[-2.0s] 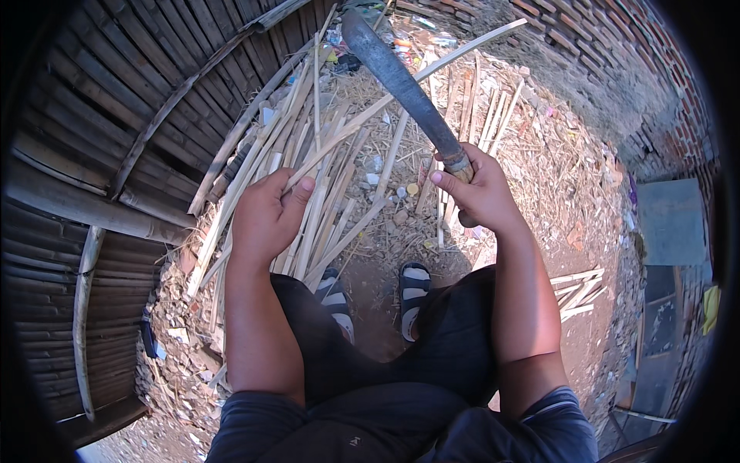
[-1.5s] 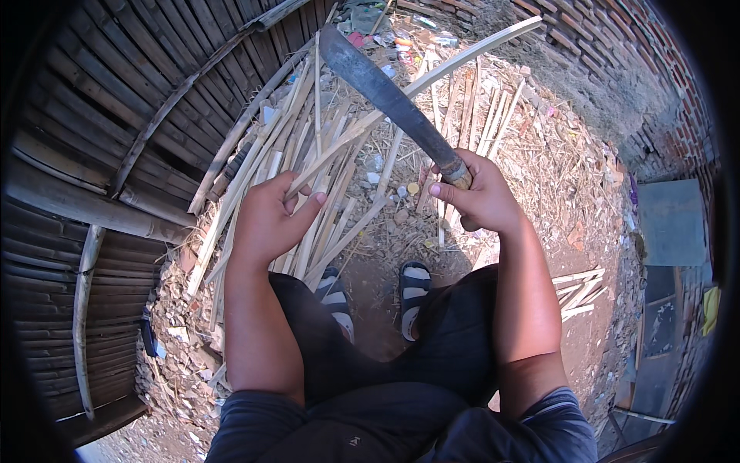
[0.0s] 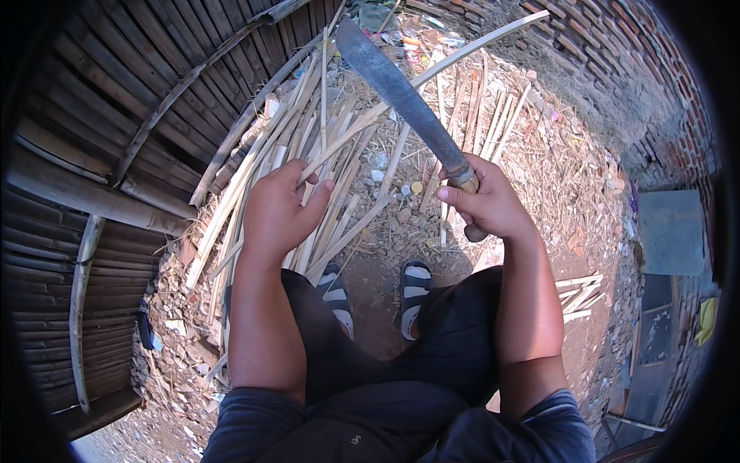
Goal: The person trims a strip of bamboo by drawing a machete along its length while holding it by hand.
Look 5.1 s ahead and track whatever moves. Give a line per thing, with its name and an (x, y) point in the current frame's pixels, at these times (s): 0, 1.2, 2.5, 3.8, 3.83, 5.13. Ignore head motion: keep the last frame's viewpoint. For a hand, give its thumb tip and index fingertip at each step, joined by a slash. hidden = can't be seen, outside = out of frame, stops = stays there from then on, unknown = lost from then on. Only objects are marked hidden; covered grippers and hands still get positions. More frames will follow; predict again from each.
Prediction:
machete with wooden handle: (415, 111) (397, 117) (390, 123) (402, 116) (405, 114) (392, 113)
left hand: (328, 184)/(309, 183) (329, 185)/(310, 184) (330, 187)/(308, 179) (330, 186)/(310, 184) (331, 186)/(311, 184) (340, 200)/(324, 195)
right hand: (434, 195)/(439, 181) (426, 201)/(430, 183) (422, 205)/(429, 192) (434, 201)/(440, 187) (436, 200)/(441, 186) (431, 201)/(436, 182)

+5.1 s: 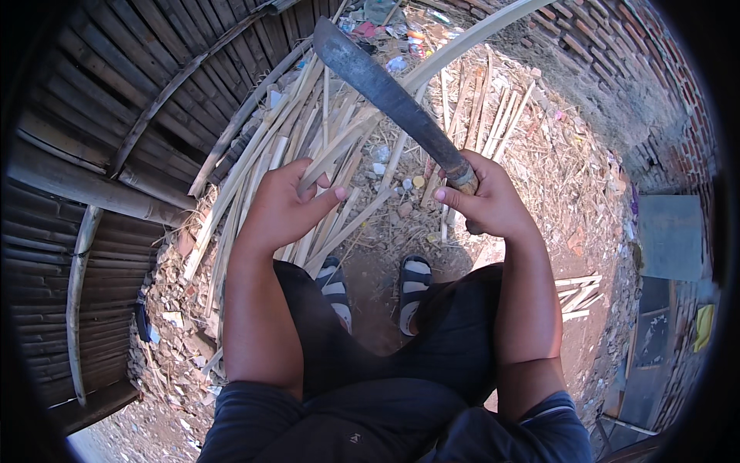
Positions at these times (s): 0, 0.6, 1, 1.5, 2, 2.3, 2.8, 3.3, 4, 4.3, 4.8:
machete with wooden handle: (398, 105) (416, 93) (414, 93) (408, 99) (423, 87) (420, 90) (410, 94) (401, 102) (399, 104) (397, 105) (402, 97)
left hand: (342, 192)/(326, 187) (343, 194)/(325, 186) (343, 195)/(324, 189) (342, 194)/(324, 188) (340, 194)/(324, 187) (338, 194)/(322, 185) (338, 194)/(320, 188) (331, 184)/(315, 172) (326, 175)/(306, 172) (328, 173)/(307, 171) (323, 162)/(305, 167)
right hand: (436, 196)/(441, 177) (443, 192)/(450, 174) (446, 188)/(455, 172) (449, 189)/(457, 168) (450, 188)/(459, 173) (448, 188)/(456, 171) (444, 191)/(453, 167) (442, 192)/(449, 167) (442, 192)/(449, 173) (437, 196)/(442, 177) (444, 185)/(452, 161)

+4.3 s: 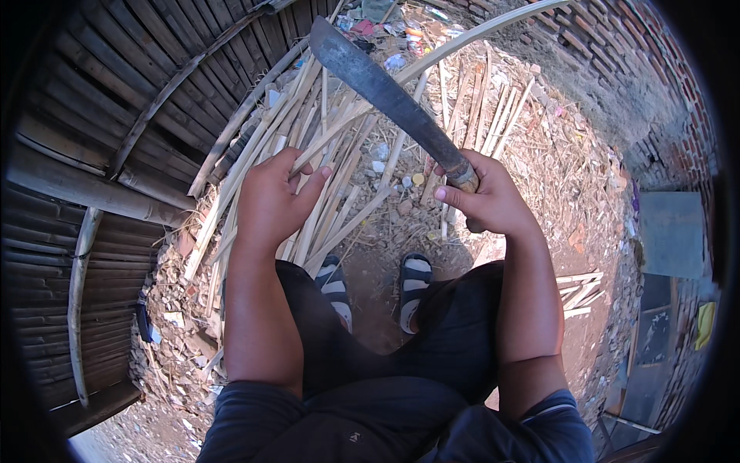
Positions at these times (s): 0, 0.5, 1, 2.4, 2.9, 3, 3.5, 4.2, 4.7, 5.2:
machete with wooden handle: (395, 102) (401, 93) (424, 76) (372, 129) (377, 127) (384, 128) (426, 80) (420, 103) (393, 112) (378, 124)
long pale bamboo strip: (393, 84) (392, 83) (392, 85) (409, 92) (412, 92) (415, 98) (413, 83) (464, 81) (422, 88) (400, 99)
left hand: (327, 171)/(306, 168) (322, 159)/(304, 165) (321, 161)/(302, 172) (329, 167)/(311, 172) (329, 167)/(308, 181) (331, 169)/(311, 180) (324, 163)/(300, 176) (360, 154)/(330, 172) (332, 162)/(312, 178) (318, 169)/(302, 184)
right hand: (437, 193)/(441, 174) (444, 182)/(452, 157) (454, 167)/(465, 144) (456, 173)/(459, 151) (460, 166)/(462, 147) (465, 166)/(467, 148) (485, 149)/(490, 135) (499, 162)/(505, 148) (478, 158)/(482, 143) (461, 164)/(462, 146)

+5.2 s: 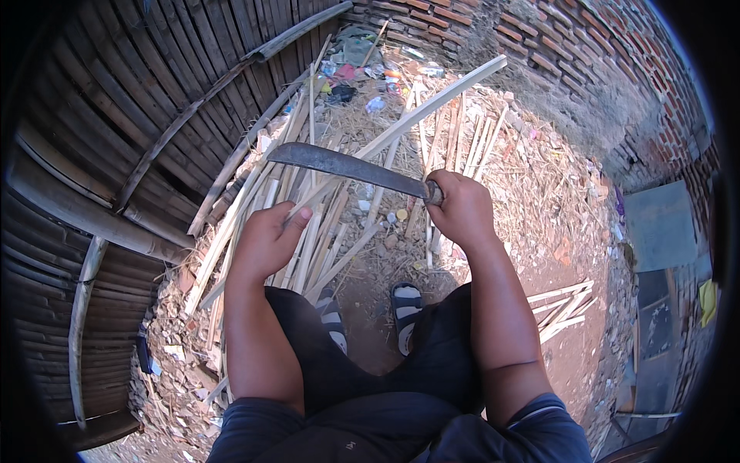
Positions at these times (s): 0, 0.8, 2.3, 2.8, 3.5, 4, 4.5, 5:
machete with wooden handle: (358, 169) (435, 116) (394, 148) (426, 120) (370, 171) (379, 165) (387, 159) (370, 174)
long pale bamboo strip: (376, 146) (389, 147) stops
left hand: (309, 210)/(296, 224) (319, 209)/(302, 220) (326, 208)/(307, 222) stops
right hand: (434, 198)/(433, 181) (465, 176)/(474, 172) (450, 194)/(453, 176) (465, 181)/(469, 169) (442, 199)/(443, 183) (445, 196)/(447, 182) (445, 198)/(448, 183) (439, 204)/(439, 188)

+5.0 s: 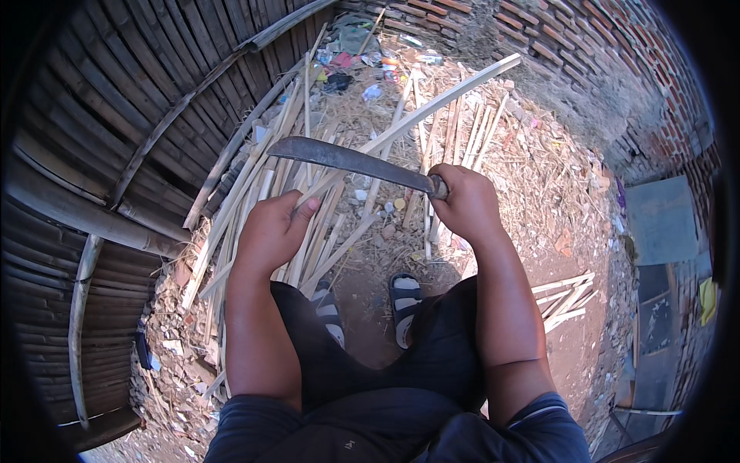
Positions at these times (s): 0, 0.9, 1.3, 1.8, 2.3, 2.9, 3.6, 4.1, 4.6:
machete with wooden handle: (363, 163) (368, 155) (398, 130) (405, 119) (418, 112) (418, 111) (374, 147) (405, 122) (409, 120)
right hand: (435, 194)/(435, 177) (438, 188)/(439, 172) (451, 182)/(453, 166) (453, 177)/(457, 165) (457, 174)/(460, 164) (460, 173)/(464, 163) (444, 181)/(445, 168) (455, 172)/(458, 159) (456, 168)/(460, 157)

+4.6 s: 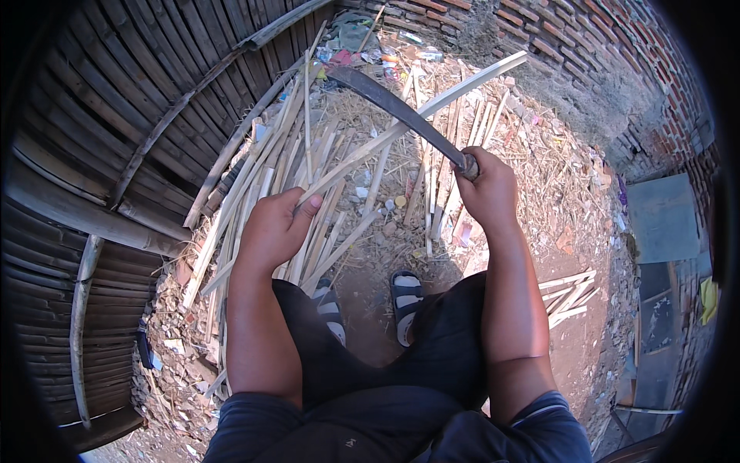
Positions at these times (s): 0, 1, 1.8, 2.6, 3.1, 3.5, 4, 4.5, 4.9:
machete with wooden handle: (409, 117) (416, 111) (387, 132) (414, 109) (409, 120) (427, 110) (437, 101) (433, 103) (372, 150)
right hand: (456, 166)/(460, 154) (461, 167)/(464, 156) (452, 169)/(455, 157) (460, 168)/(464, 157) (461, 169)/(463, 156) (467, 166)/(471, 154) (467, 163)/(473, 157) (465, 162)/(473, 157) (444, 181)/(444, 163)

